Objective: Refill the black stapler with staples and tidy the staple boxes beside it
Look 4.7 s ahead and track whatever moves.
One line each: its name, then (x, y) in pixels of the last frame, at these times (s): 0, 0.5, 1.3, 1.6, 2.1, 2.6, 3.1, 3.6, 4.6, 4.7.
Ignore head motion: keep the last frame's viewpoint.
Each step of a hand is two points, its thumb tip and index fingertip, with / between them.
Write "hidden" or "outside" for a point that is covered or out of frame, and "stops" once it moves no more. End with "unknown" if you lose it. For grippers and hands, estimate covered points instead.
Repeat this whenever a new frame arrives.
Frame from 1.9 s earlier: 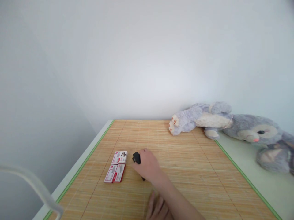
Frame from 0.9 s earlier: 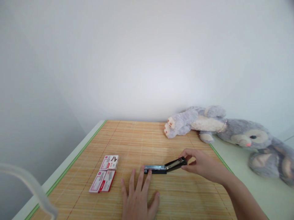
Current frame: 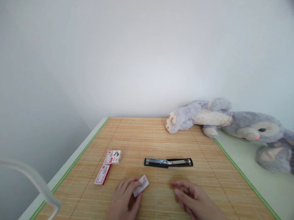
red and grey staple box: (141, 185) (169, 186) (161, 184) (165, 185) (169, 186) (174, 186) (171, 189) stops
left hand: (139, 193)/(141, 185) (160, 194)/(161, 182) (157, 194)/(158, 182) (158, 193)/(159, 182) (160, 194)/(160, 185) (159, 196)/(162, 182) (148, 171)/(146, 161) (152, 175)/(152, 166) stops
right hand: (174, 190)/(170, 188) (173, 181)/(180, 193) (165, 181)/(167, 186) (168, 181)/(169, 185) (173, 179)/(173, 184) (183, 192)/(179, 182) (174, 189)/(169, 188) (164, 167)/(163, 167) (161, 167)/(159, 168) (161, 168)/(159, 168)

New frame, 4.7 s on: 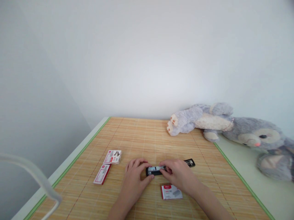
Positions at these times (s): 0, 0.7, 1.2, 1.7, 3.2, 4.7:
black stapler: (165, 169) (168, 169) (169, 169) (157, 169) (169, 173) (168, 174)
left hand: (152, 176)/(152, 167) (152, 176)/(152, 167) (152, 176)/(153, 167) (152, 176)/(152, 167) (125, 171)/(122, 164) (130, 162)/(134, 150)
right hand: (161, 169)/(159, 170) (169, 173)/(164, 170) (186, 165)/(183, 159) (154, 175)/(153, 168) (175, 174)/(172, 168) (173, 176)/(171, 170)

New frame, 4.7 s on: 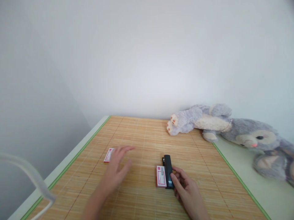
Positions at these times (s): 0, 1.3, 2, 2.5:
white staple box with red border: (109, 155) (109, 155) (109, 155) (161, 174)
small white box with stapler picture: (118, 154) (118, 154) (157, 156) (160, 158)
left hand: (131, 160)/(135, 149) (155, 167)/(153, 152) (157, 152)/(157, 152) (155, 157)/(153, 150)
right hand: (173, 174)/(170, 168) (175, 175)/(174, 166) (164, 186)/(165, 162) (165, 189)/(165, 162)

